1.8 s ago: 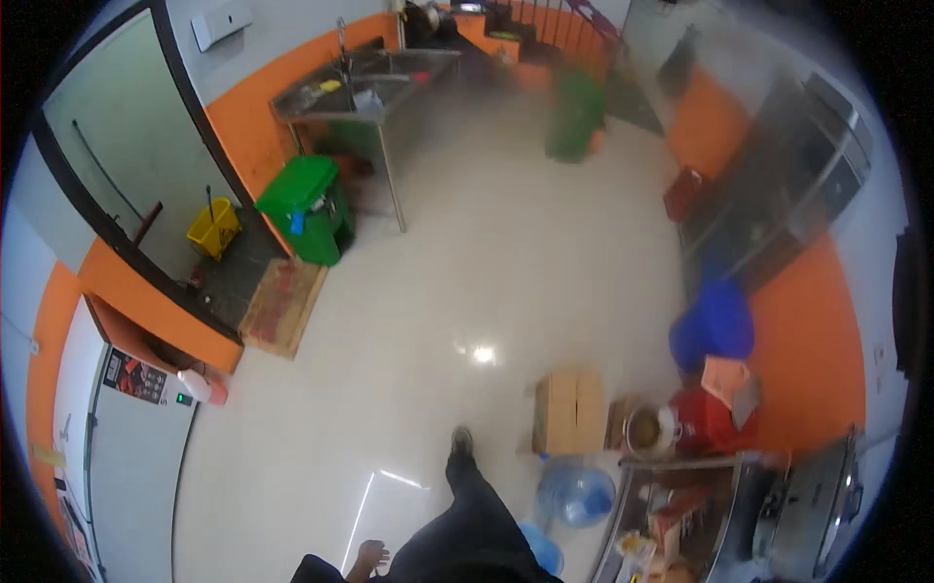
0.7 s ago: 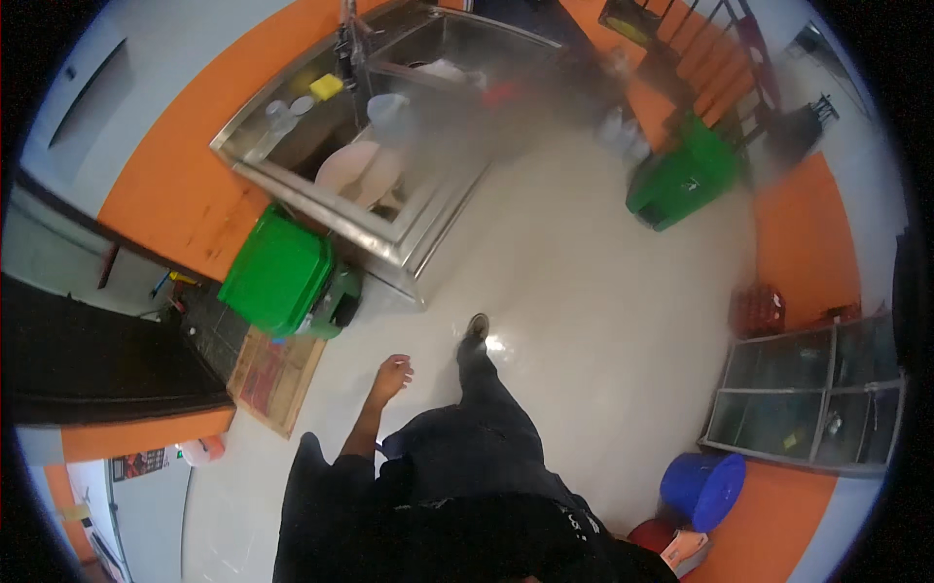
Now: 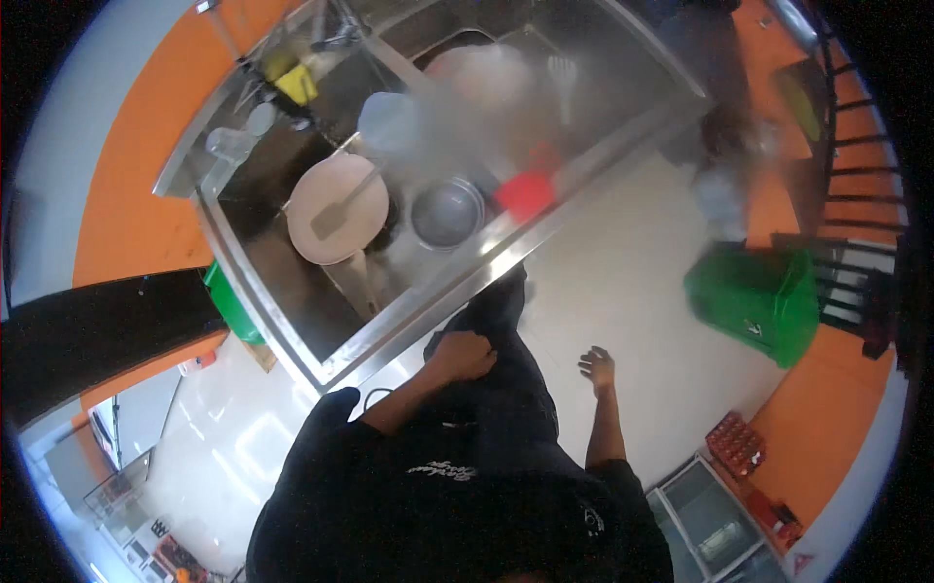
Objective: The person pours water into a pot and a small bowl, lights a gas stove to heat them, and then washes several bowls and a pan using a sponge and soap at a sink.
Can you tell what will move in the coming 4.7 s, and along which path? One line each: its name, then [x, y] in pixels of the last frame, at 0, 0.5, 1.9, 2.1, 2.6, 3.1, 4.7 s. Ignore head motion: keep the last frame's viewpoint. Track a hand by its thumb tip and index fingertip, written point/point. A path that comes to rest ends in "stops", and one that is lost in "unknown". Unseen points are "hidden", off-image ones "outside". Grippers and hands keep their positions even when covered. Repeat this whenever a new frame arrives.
plastic jug of blue dish soap: hidden hidden [723, 249] [709, 247] [587, 280] [509, 282] [455, 242]
left hand: [490, 362]/[476, 362] [537, 298]/[532, 303] [647, 211]/[643, 204] [586, 221]/[585, 213] [420, 228]/[415, 226] [430, 233]/[420, 230] [433, 227]/[419, 224]
right hand: [590, 352]/[591, 347] [602, 210]/[604, 200] [732, 270]/[733, 270] [736, 260]/[738, 256] [676, 274]/[678, 253] [627, 280]/[646, 246] [476, 195]/[504, 180]

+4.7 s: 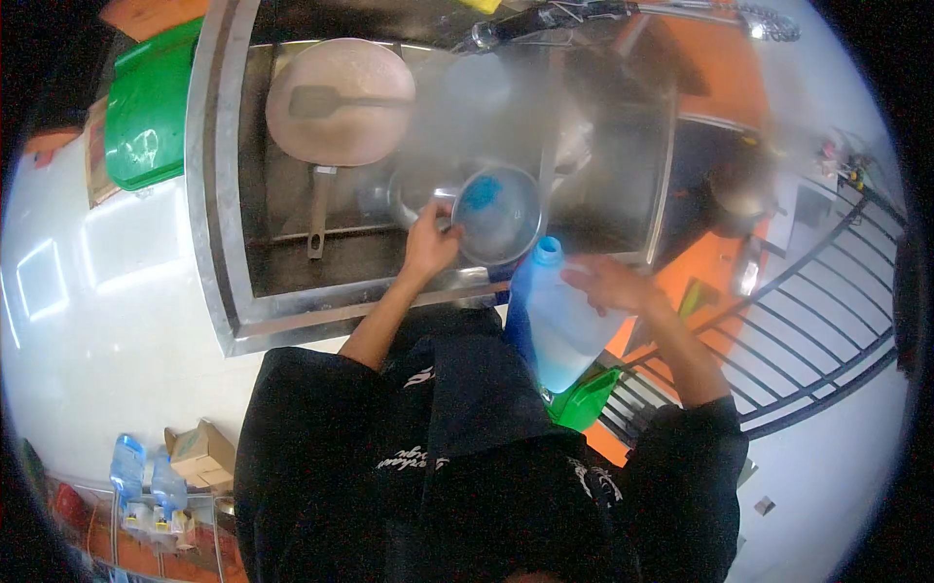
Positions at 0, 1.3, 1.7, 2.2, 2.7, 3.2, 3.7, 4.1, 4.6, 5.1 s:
plastic jug of blue dish soap: [559, 321] [557, 341] [535, 340] [521, 342] [514, 339] [510, 339] [495, 318] [482, 267] [499, 208] hidden
small steel bowl: [498, 216] [468, 214] [374, 207] [368, 206] [403, 205] [431, 197] stops
left hand: [459, 227]/[448, 212] [423, 219]/[413, 202] [333, 200]/[326, 178] [327, 197]/[319, 175] [369, 207]/[360, 182] [399, 203]/[389, 187] [393, 200]/[380, 185] [287, 236]/[273, 215] [287, 292]/[272, 275] [392, 228]/[390, 211]
right hand: [564, 278]/[567, 267] [577, 338]/[587, 340] [562, 358]/[560, 360] [540, 350]/[534, 351] [531, 352]/[530, 348] [531, 350]/[524, 363] [501, 331]/[501, 331] [473, 272]/[480, 272] [494, 219]/[502, 215] [464, 359]/[463, 352]

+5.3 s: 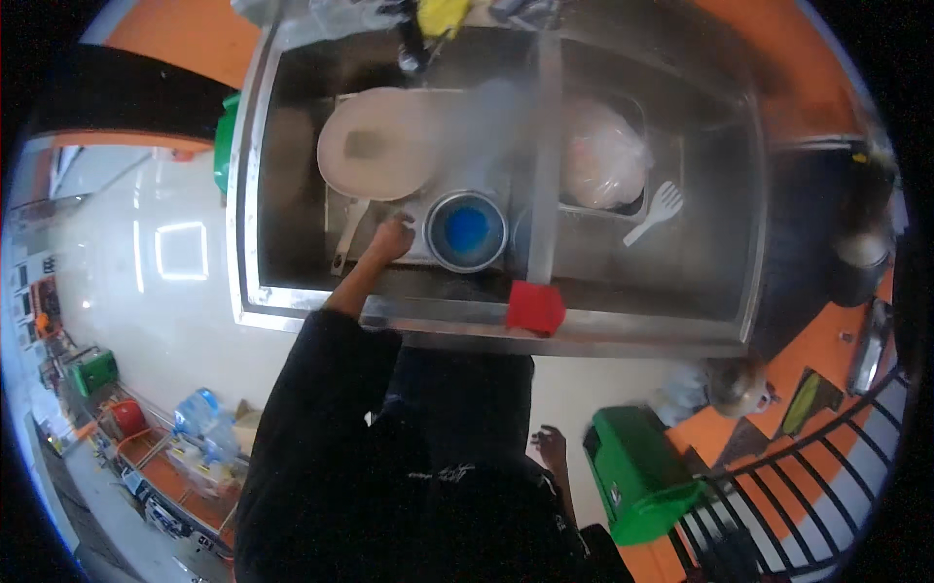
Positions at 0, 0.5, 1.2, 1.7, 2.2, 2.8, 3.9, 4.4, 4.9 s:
small steel bowl: [466, 230] [473, 237] [467, 240] [453, 233] [414, 190] [438, 98] [458, 82] [453, 82] [468, 84]
left hand: [410, 230]/[409, 220] [443, 238]/[433, 228] [445, 245]/[439, 238] [426, 235]/[423, 222] [384, 195]/[381, 183] [398, 109]/[391, 100] [420, 89]/[412, 79] [419, 88]/[413, 78] [433, 89]/[427, 82]
right hand: [539, 435]/[540, 426] [539, 451]/[543, 440] [515, 302]/[520, 287] [498, 256]/[504, 245] [514, 155]/[524, 141] [494, 58]/[504, 34] [560, 4]/[545, 8] [484, 26]/outside [518, 58]/[515, 49]

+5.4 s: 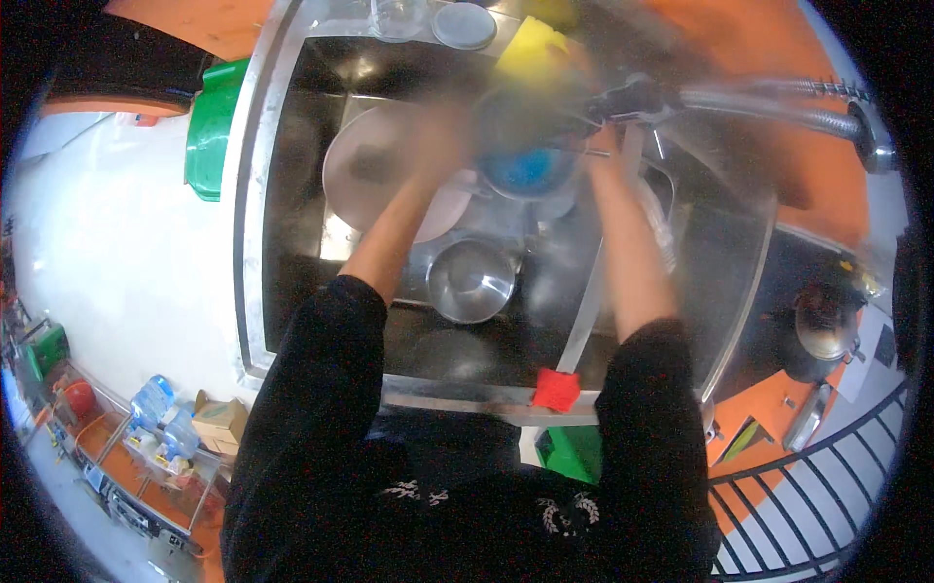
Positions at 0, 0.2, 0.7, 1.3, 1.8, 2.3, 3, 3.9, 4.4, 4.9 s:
small steel bowl: [528, 147] [525, 145] [523, 140] [517, 144] [519, 147] [517, 150] [499, 157] [440, 273] [476, 312] [495, 318]
larger steel bowl: [471, 280] [471, 280] [471, 280] [471, 280] [471, 280] [471, 280] [471, 280] [479, 265] [483, 258] [422, 253]
yellow sponge: [533, 51] [527, 56] [527, 123] hidden hidden [509, 175] [500, 182] [476, 309] stops
left hand: [470, 130]/[462, 115] [482, 133]/[470, 117] [479, 134]/[471, 118] [476, 148]/[465, 133] [477, 145]/[465, 129] [478, 147]/[467, 131] [457, 152]/[446, 139] [382, 233]/[394, 233] [455, 273]/[454, 267] [388, 260]/[387, 231]
right hand: [559, 106]/[570, 91] [519, 69]/[524, 39] [520, 155]/[525, 131] [506, 151]/[511, 135] [517, 155]/[519, 133] [505, 144]/[521, 116] [499, 150]/[512, 142] [485, 263]/[489, 233] [516, 316]/[524, 291] [534, 326]/[547, 300]

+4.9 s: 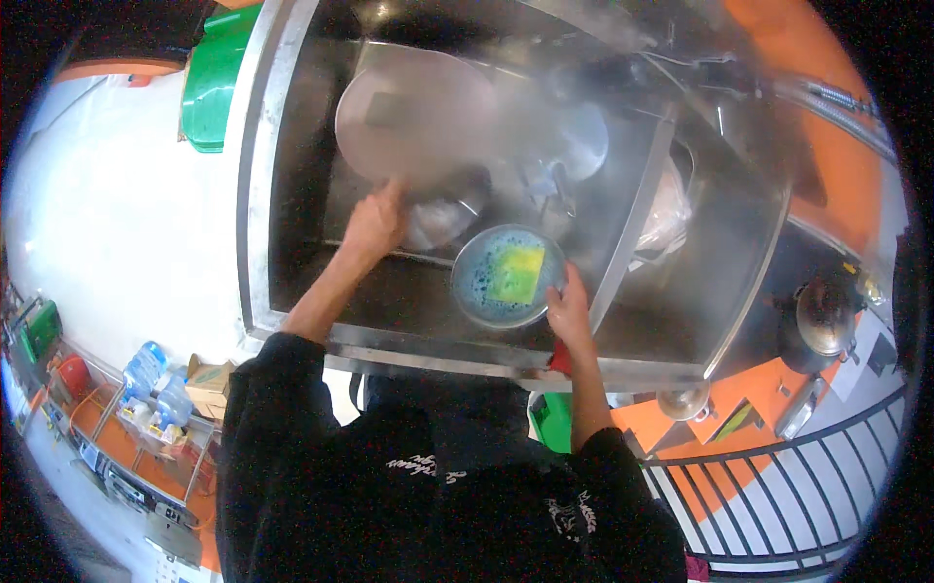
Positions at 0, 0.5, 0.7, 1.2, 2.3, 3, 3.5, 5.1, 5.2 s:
small steel bowl: [508, 277] [473, 243] [484, 234] [494, 242] stops
larger steel bowl: [442, 204] [372, 158] [383, 157] [394, 176] [445, 210] [455, 236] [468, 229] [453, 245] [463, 243]
yellow sponge: [517, 273] [517, 273] [517, 273] hidden [421, 234] [413, 213] [419, 222] [432, 234] [438, 220]
left hand: [402, 212]/[401, 181] [332, 200]/[316, 172] [347, 207]/[331, 179] [365, 225]/[346, 195] [399, 222]/[391, 183] [402, 252]/[395, 204] [411, 248]/[408, 202] [407, 255]/[403, 214] [413, 256]/[409, 216]
right hand: [551, 287]/[564, 261] [509, 243]/[519, 222] [516, 244]/[523, 222] [476, 233]/[481, 219] [434, 226]/[429, 208] [421, 205]/[418, 176] [436, 197]/[432, 172] [443, 222]/[442, 198] [436, 211]/[439, 186]

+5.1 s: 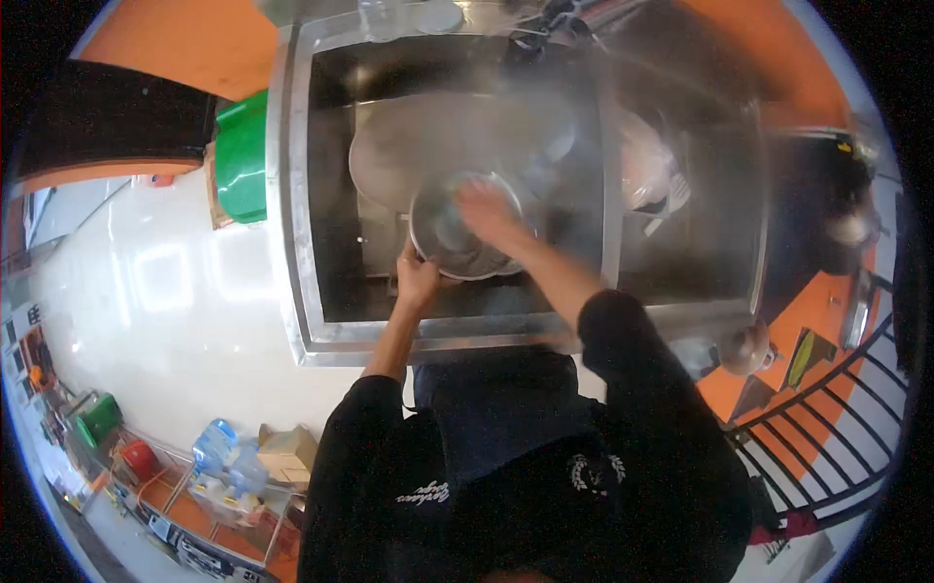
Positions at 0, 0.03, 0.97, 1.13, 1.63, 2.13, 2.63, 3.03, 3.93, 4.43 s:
larger steel bowl: [466, 224] [473, 221] [481, 225] [483, 219] [465, 206] [463, 196] [470, 197] [451, 191] [453, 222] [395, 183]
yellow sponge: [451, 227] [450, 212] hidden hidden hidden [493, 241] [471, 222] [450, 203] [462, 196] [468, 193]
left hand: [435, 251]/[425, 220] [440, 251]/[431, 220] [450, 255]/[440, 223] [441, 246]/[439, 214] [440, 243]/[433, 215] [460, 231]/[459, 220] [460, 229]/[464, 223] [455, 220]/[464, 211] [445, 251]/[451, 261] [445, 198]/[461, 201]
right hand: [464, 227]/[459, 209] [455, 218]/[453, 198] [446, 214]/[440, 203] [456, 249]/[448, 244] [446, 243]/[442, 231] [505, 191]/[514, 185] [493, 178]/[500, 155] [453, 210]/[463, 172] [482, 157]/[474, 164] [448, 210]/[455, 210]

